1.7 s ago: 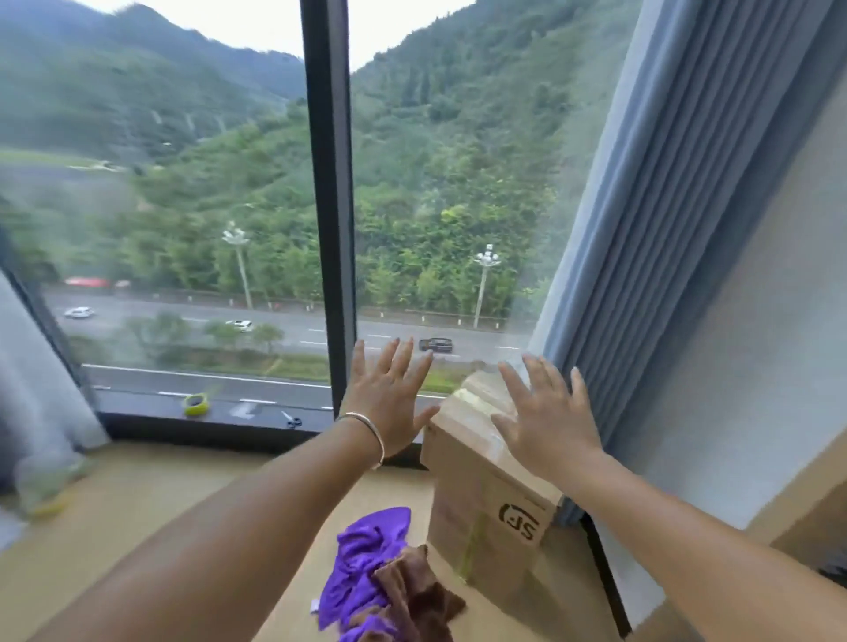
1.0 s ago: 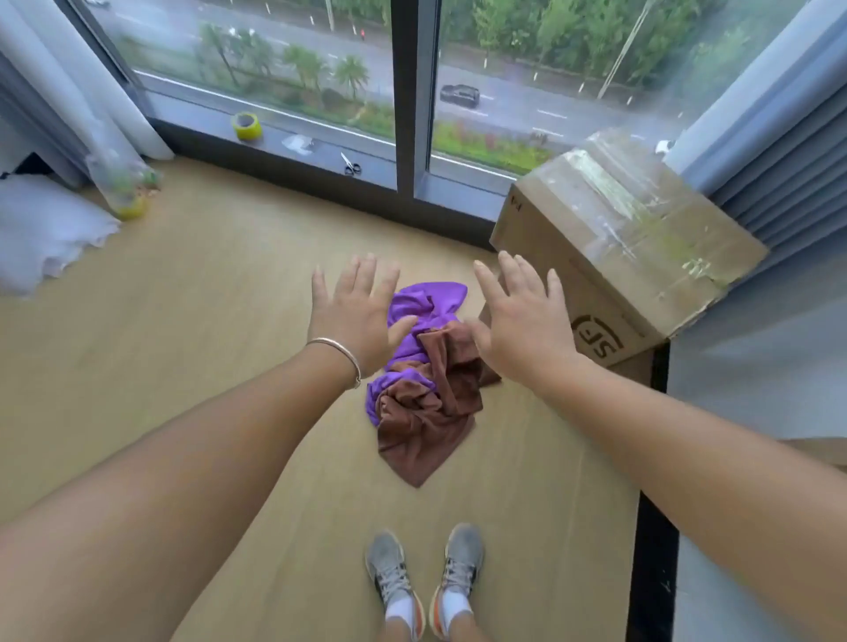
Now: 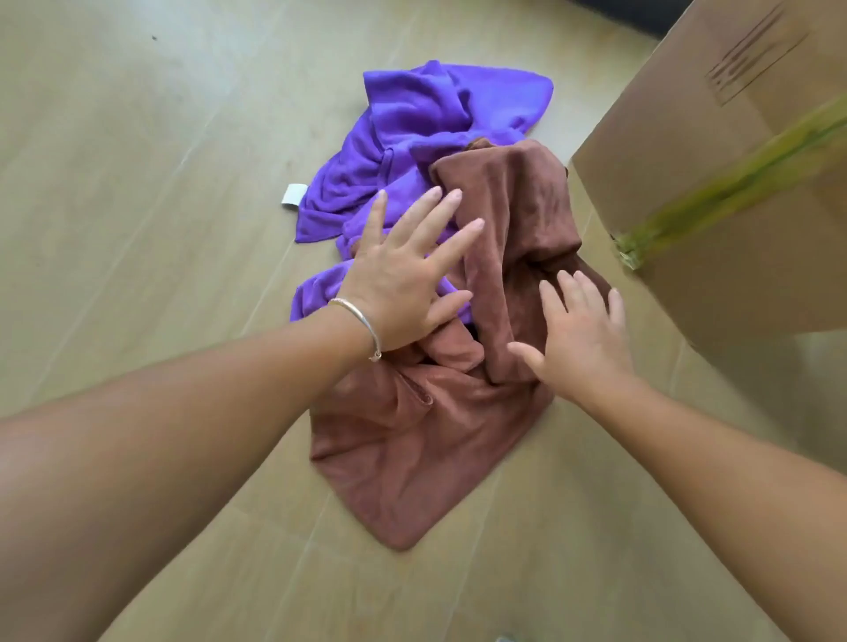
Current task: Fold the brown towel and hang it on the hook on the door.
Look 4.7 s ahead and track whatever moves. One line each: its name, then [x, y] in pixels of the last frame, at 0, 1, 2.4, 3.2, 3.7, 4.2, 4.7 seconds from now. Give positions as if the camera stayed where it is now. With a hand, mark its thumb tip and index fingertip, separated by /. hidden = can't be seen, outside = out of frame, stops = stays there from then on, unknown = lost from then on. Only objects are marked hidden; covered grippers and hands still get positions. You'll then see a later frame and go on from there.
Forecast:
brown towel: [512, 232] [568, 197] hidden hidden hidden outside outside
left hand: [467, 294]/[472, 223] [543, 222]/[525, 211] unknown
right hand: [510, 340]/[548, 277] [610, 264]/[602, 258] unknown

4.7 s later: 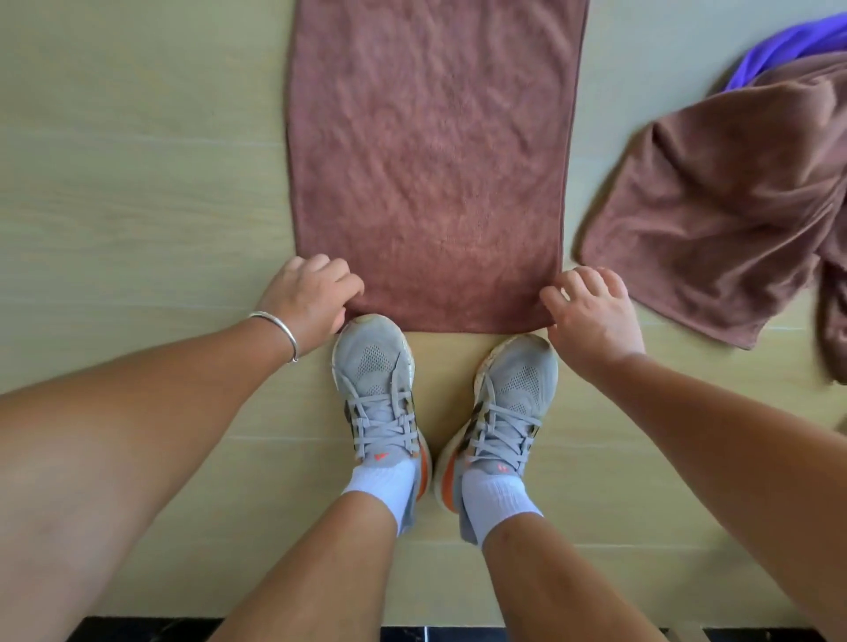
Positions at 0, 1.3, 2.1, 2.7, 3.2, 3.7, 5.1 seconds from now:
brown towel: [434, 146] hidden hidden hidden outside [436, 48] outside

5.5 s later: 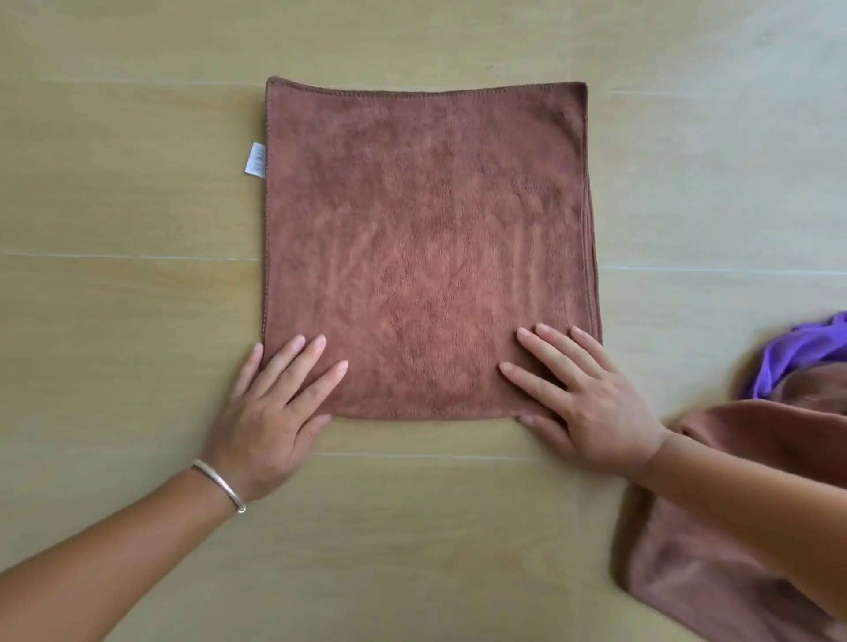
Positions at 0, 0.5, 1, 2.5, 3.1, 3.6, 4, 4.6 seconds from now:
brown towel: [430, 252] [451, 278] hidden hidden hidden hidden hidden hidden
left hand: [330, 407]/[338, 360] [258, 422]/[287, 347] unknown
right hand: [518, 410]/[504, 358] [644, 444]/[618, 387] unknown

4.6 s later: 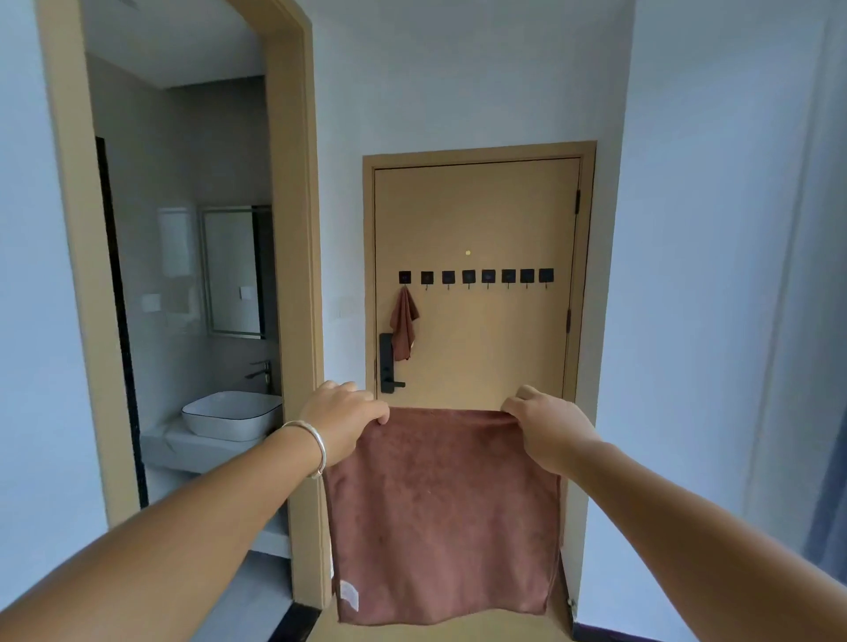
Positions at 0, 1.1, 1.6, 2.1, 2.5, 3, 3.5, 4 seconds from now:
brown towel: [443, 514] [409, 375] [419, 348] [418, 328] [420, 314] stops
left hand: [340, 411]/[388, 407] [364, 329]/[395, 330] [387, 312]/[410, 308] [397, 297]/[410, 292] [401, 287]/[416, 281] [409, 295]/[417, 289] [414, 313]/[416, 309] [412, 298]/[412, 293]
right hand: [540, 423]/[505, 412] [447, 336]/[427, 327] [446, 320]/[433, 311] [440, 302]/[431, 294] [439, 289]/[433, 284] [439, 293]/[437, 288] [429, 310]/[429, 300] [433, 301]/[433, 298]

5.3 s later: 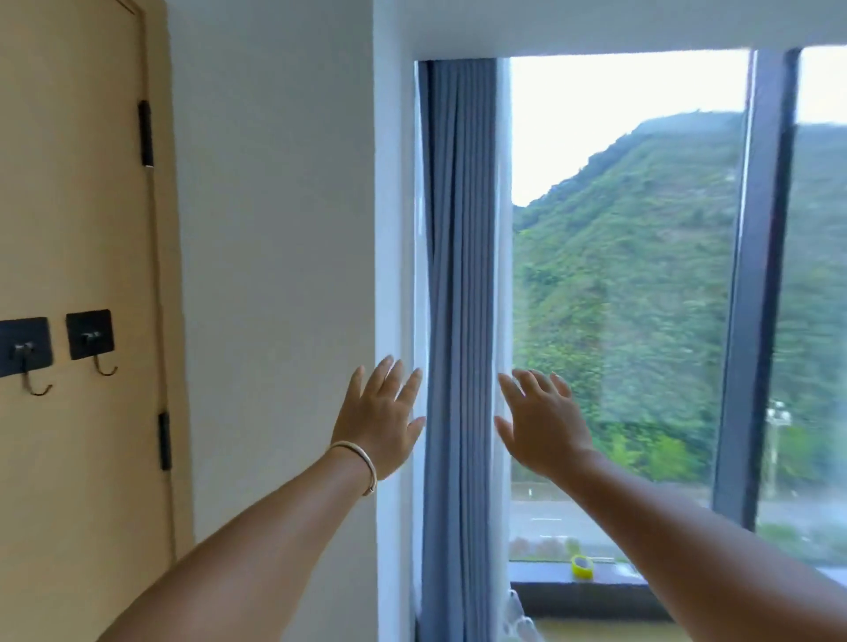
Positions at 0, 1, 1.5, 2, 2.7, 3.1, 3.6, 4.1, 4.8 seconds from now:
left hand: [424, 412]/[417, 362] outside outside outside outside outside outside outside outside
right hand: [495, 416]/[501, 373] outside outside outside outside unknown

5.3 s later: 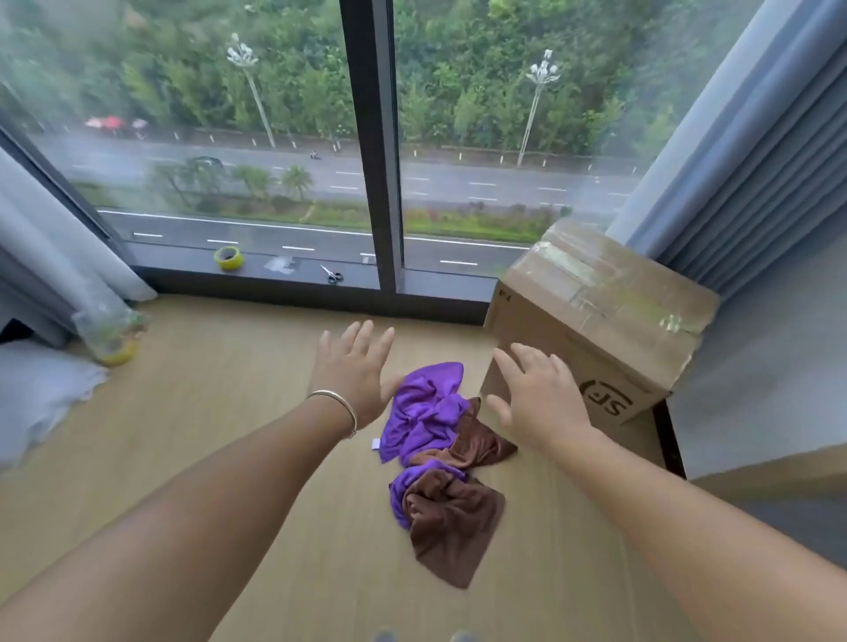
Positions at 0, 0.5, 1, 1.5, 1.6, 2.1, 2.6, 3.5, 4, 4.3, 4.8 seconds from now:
brown towel: [453, 527] [453, 527] [453, 527] [433, 519] [423, 515] [300, 469] [242, 559] [336, 583] [336, 586] [321, 599] [259, 596]
left hand: [402, 371]/[389, 324] [415, 508]/[408, 477] [427, 534]/[426, 505] [417, 527]/[418, 517] [407, 522]/[410, 512] [286, 497]/[287, 478] [233, 610]/[222, 594] outside outside outside [257, 604]/[245, 591]
right hand: [487, 394]/[497, 347] [470, 513]/[478, 481] [453, 533]/[463, 508] [446, 520]/[448, 518] [439, 513]/[441, 512] [332, 466]/[335, 463] [289, 532]/[290, 532] [315, 562]/[305, 560] [310, 564]/[306, 565] [306, 570]/[304, 572] [233, 594]/[241, 588]

